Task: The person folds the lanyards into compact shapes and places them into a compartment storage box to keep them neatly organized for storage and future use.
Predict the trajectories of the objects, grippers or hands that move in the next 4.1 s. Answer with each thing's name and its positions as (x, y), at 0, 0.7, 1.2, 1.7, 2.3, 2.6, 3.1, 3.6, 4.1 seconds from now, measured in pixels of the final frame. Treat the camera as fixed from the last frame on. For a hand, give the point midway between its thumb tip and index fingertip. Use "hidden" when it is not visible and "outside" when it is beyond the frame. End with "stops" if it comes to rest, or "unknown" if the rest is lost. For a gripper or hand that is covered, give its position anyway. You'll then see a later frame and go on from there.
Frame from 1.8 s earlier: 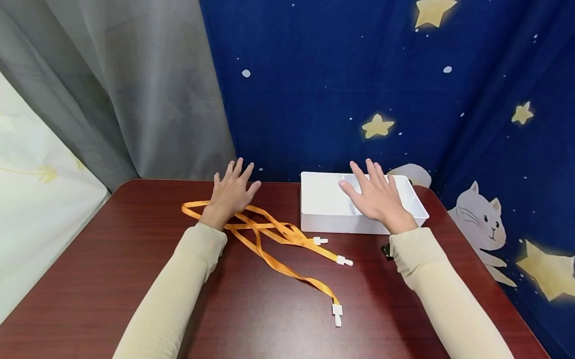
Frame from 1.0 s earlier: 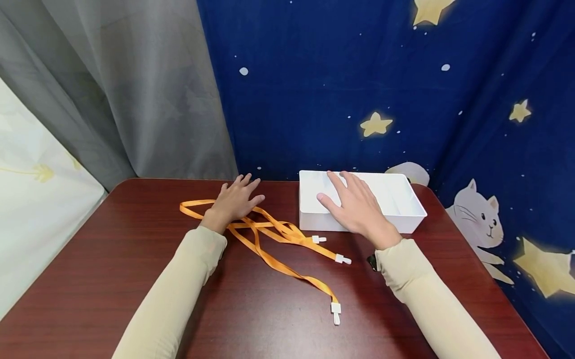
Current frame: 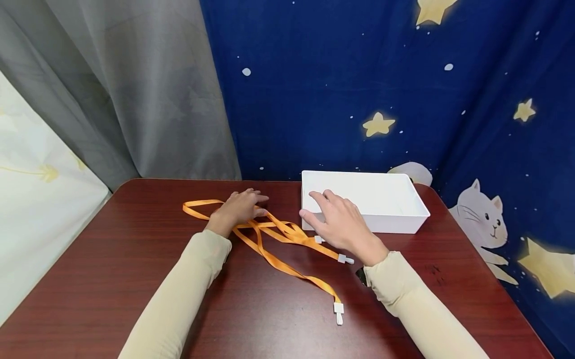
orange lanyard with white clip: (270, 216) (270, 216) (270, 216) (270, 217) (271, 218) (271, 219) (272, 218) (273, 208) (275, 195)
left hand: (262, 205) (261, 212) (261, 213) (261, 215) (265, 219) (265, 220) (264, 218) (264, 206) (265, 191)
right hand: (300, 204) (293, 224) (291, 234) (291, 238) (296, 243) (295, 243) (295, 242) (294, 237) (292, 229)

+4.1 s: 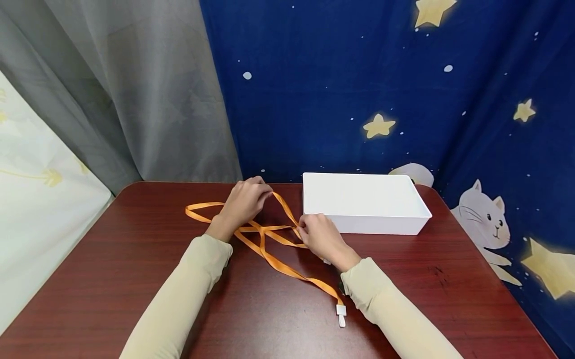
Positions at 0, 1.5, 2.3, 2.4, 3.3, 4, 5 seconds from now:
orange lanyard with white clip: (276, 196) (286, 194) (287, 201) (288, 200) (290, 195) (295, 191) (302, 196)
left hand: (267, 193) (276, 176) (282, 180) (283, 179) (285, 167) (291, 164) (305, 174)
right hand: (293, 231) (285, 220) (283, 210) (283, 210) (287, 209) (293, 207) (287, 208)

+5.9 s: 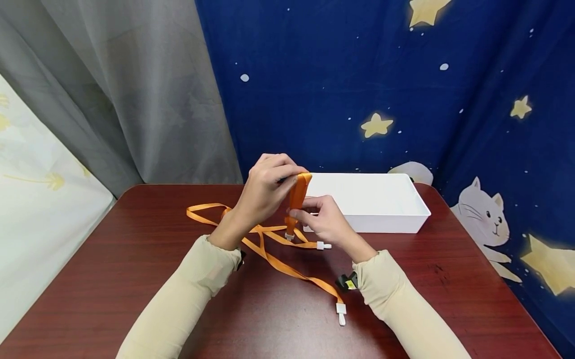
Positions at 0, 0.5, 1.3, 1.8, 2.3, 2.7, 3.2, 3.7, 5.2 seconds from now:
orange lanyard with white clip: (298, 197) (290, 199) (294, 200) (299, 202) (306, 202) (310, 200) (312, 198) (312, 199) (317, 201)
left hand: (299, 173) (282, 167) (278, 172) (285, 181) (296, 186) (301, 188) (299, 197) (303, 198) (314, 212)
right hand: (282, 214) (285, 225) (286, 218) (291, 208) (300, 197) (305, 191) (309, 187) stops

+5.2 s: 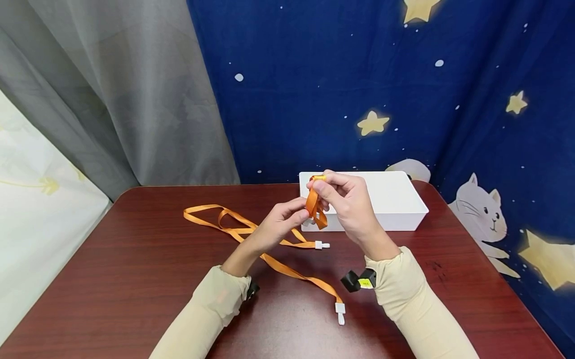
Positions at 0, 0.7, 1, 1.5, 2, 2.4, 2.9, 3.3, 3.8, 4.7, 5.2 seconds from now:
orange lanyard with white clip: (314, 200) (314, 201) (317, 200) (317, 199) (314, 193) (314, 186) (316, 184) (315, 185) (316, 184) (307, 186) (304, 191)
left hand: (310, 211) (317, 215) (317, 217) (312, 218) (308, 213) (306, 211) (304, 210) (301, 208) (305, 211) (294, 203) (293, 205)
right hand: (306, 185) (305, 185) (311, 183) (316, 183) (320, 172) (321, 168) (321, 171) (318, 173) (319, 172) (303, 190) (297, 206)

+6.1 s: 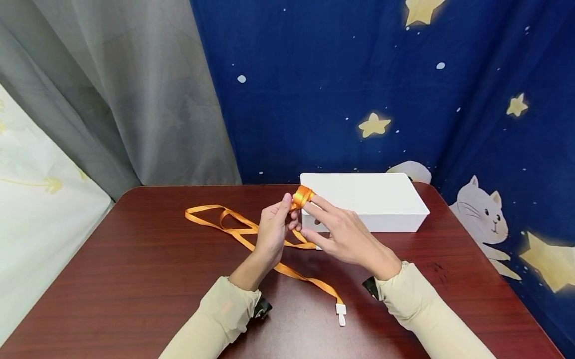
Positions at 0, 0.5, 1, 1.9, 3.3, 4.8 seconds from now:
orange lanyard with white clip: (303, 197) (302, 198) (301, 199) (300, 202) (301, 192) (317, 199)
left hand: (290, 203) (288, 203) (302, 207) (295, 205) (302, 198) (319, 205)
right hand: (294, 220) (298, 225) (299, 226) (295, 222) (316, 197) (326, 203)

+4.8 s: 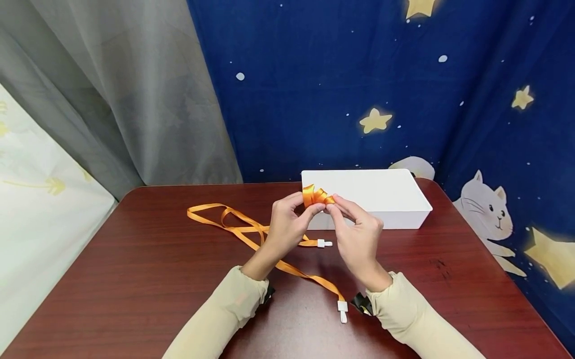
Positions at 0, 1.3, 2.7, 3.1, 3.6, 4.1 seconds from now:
right hand: (325, 201) (347, 189) (352, 194) stops

